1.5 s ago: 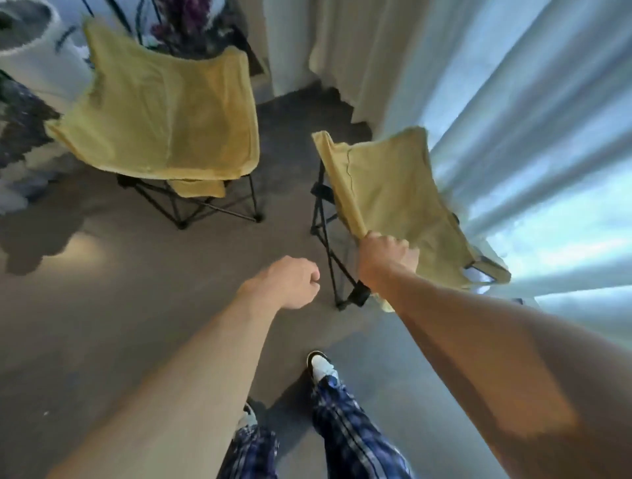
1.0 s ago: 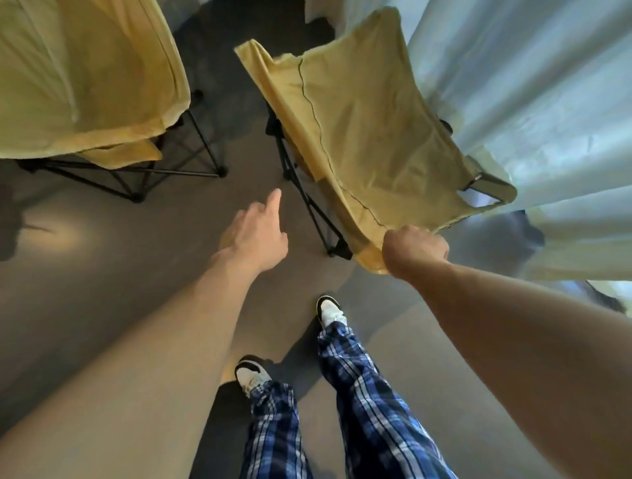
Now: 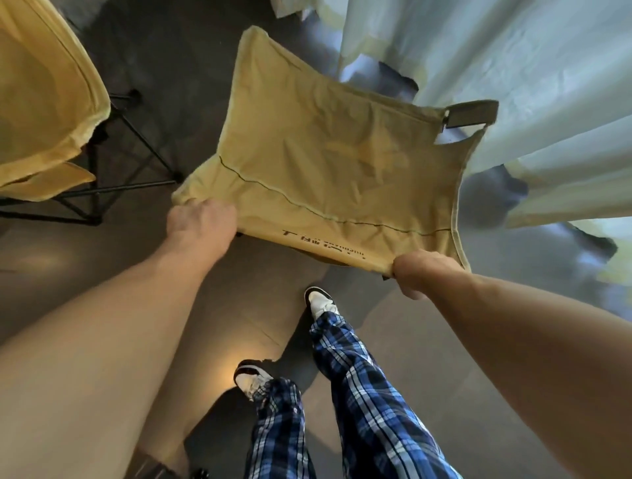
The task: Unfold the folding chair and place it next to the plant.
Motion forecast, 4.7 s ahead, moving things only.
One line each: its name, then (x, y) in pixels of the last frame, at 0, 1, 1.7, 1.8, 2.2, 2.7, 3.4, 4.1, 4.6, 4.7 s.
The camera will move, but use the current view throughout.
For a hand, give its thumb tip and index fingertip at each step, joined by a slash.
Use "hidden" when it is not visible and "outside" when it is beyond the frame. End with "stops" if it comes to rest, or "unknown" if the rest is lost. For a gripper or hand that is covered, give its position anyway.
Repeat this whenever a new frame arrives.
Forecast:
yellow folding chair with torn corner: (336, 173) (13, 395) outside outside outside outside outside outside stops
left hand: (209, 226)/(217, 223) outside outside outside outside outside outside outside outside outside
right hand: (421, 294)/(410, 284) (114, 417)/(126, 399) outside outside outside outside outside outside outside outside

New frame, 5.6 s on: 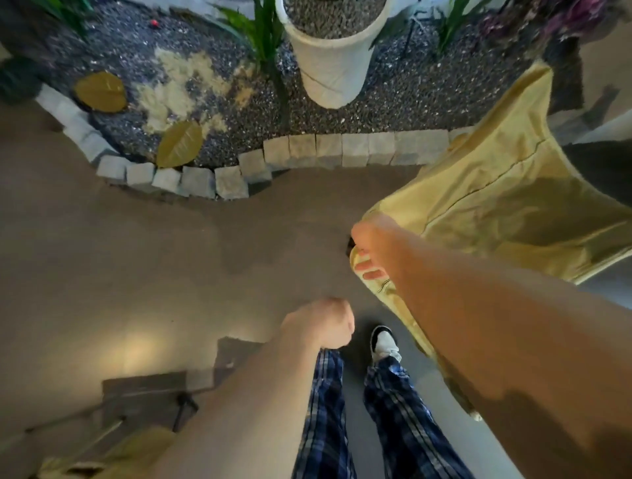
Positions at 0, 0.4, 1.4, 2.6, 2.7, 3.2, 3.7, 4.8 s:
yellow folding chair: (504, 222) (445, 238) (173, 304) outside outside outside outside outside
left hand: (335, 325)/(342, 339) (291, 285)/(294, 239) (213, 388)/(186, 388) outside outside outside outside outside
right hand: (355, 236)/(354, 238) (329, 304)/(329, 302) (297, 322)/(307, 305) outside outside outside outside outside

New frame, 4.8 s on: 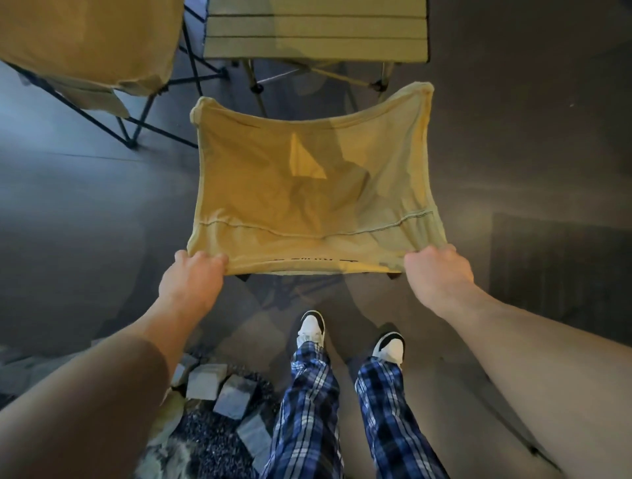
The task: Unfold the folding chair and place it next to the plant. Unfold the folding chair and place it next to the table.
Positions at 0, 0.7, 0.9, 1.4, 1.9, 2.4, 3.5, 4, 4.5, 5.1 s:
yellow folding chair: (316, 188) (310, 181) (349, 189) hidden hidden hidden hidden hidden hidden hidden
left hand: (198, 270)/(218, 262) (282, 252)/(277, 252) (385, 158)/(370, 165) outside outside outside outside outside outside outside
right hand: (431, 269)/(417, 262) (420, 262)/(421, 262) (516, 196)/(508, 202) outside outside outside outside outside outside outside

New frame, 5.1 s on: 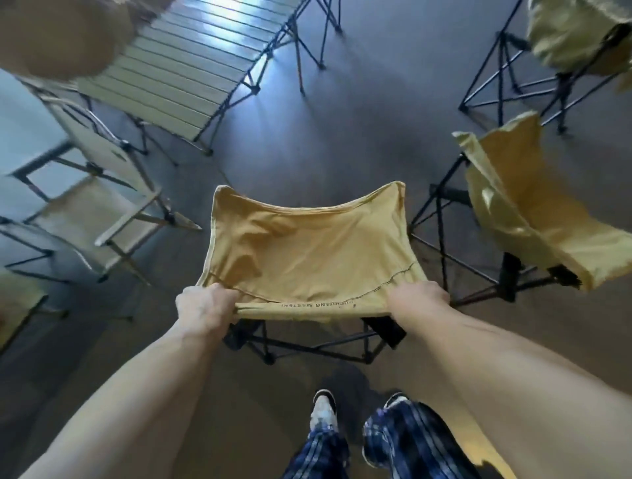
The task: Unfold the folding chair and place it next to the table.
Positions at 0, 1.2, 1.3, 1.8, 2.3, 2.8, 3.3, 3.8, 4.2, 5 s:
yellow folding chair: (311, 252) (290, 106) (293, 109) (306, 110) (308, 106) (307, 93) (343, 47) stops
yellow folding chair: (538, 212) (538, 212) (538, 212) (538, 212) (538, 212) (538, 212) (520, 193) (500, 212) (513, 191) (411, 62)
left hand: (225, 311)/(229, 305) (282, 146)/(287, 151) (293, 145)/(295, 150) (319, 147)/(321, 156) (319, 149)/(321, 160) (361, 97)/(351, 99) (502, 75)/(512, 70) (484, 110)/(484, 117) (493, 86)/(493, 95) (389, 11)/(387, 19)
right hand: (410, 315)/(404, 303) (364, 55)/(358, 63) (365, 58)/(358, 64) (386, 61)/(380, 71) (389, 65)/(380, 72) (426, 52)/(420, 26) (579, 102)/(603, 96) (535, 211)/(544, 243) (564, 187)/(564, 190) (503, 14)/(505, 20)

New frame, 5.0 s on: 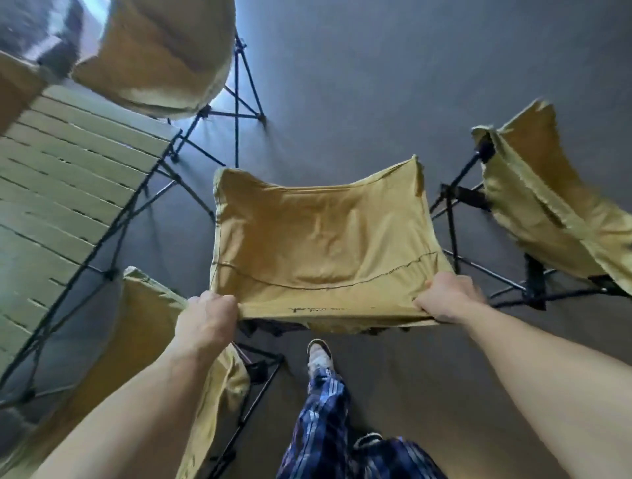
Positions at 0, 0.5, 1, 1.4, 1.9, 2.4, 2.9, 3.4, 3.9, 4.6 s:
yellow folding chair: (321, 247) (249, 209) (253, 206) (255, 210) (252, 219) (274, 213) stops
yellow folding chair with torn corner: (558, 202) (558, 202) (558, 202) (558, 202) (558, 202) (558, 202) (541, 204) (536, 239) (502, 298) outside
left hand: (218, 315)/(224, 310) (223, 302)/(227, 304) (266, 291)/(273, 292) (263, 301)/(273, 298) (278, 279)/(270, 280) (436, 156)/(433, 141) (506, 198)/(503, 181) (496, 262)/(483, 256) (467, 394)/(450, 378) unknown
right hand: (423, 297)/(431, 289) (338, 150)/(337, 149) (341, 133)/(339, 134) (344, 139)/(344, 141) (349, 147)/(352, 134) (519, 165)/(529, 114) (618, 255)/(598, 251) outside outside outside

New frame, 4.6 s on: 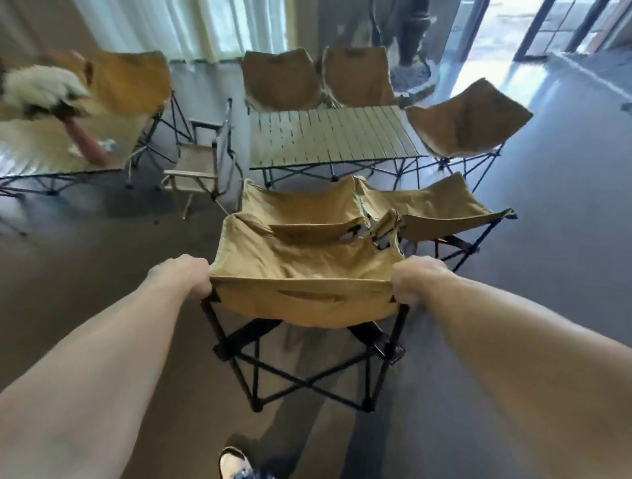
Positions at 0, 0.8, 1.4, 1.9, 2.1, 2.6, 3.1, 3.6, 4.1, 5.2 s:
yellow folding chair with torn corner: (308, 262) outside outside outside outside outside outside outside hidden hidden
left hand: (199, 284)/(198, 287) outside outside outside outside outside outside outside outside outside
right hand: (409, 296)/(405, 292) (70, 218)/(67, 221) (47, 181)/(43, 185) (49, 213)/(58, 216) (55, 235)/(61, 240) (56, 232)/(59, 239) outside outside outside outside

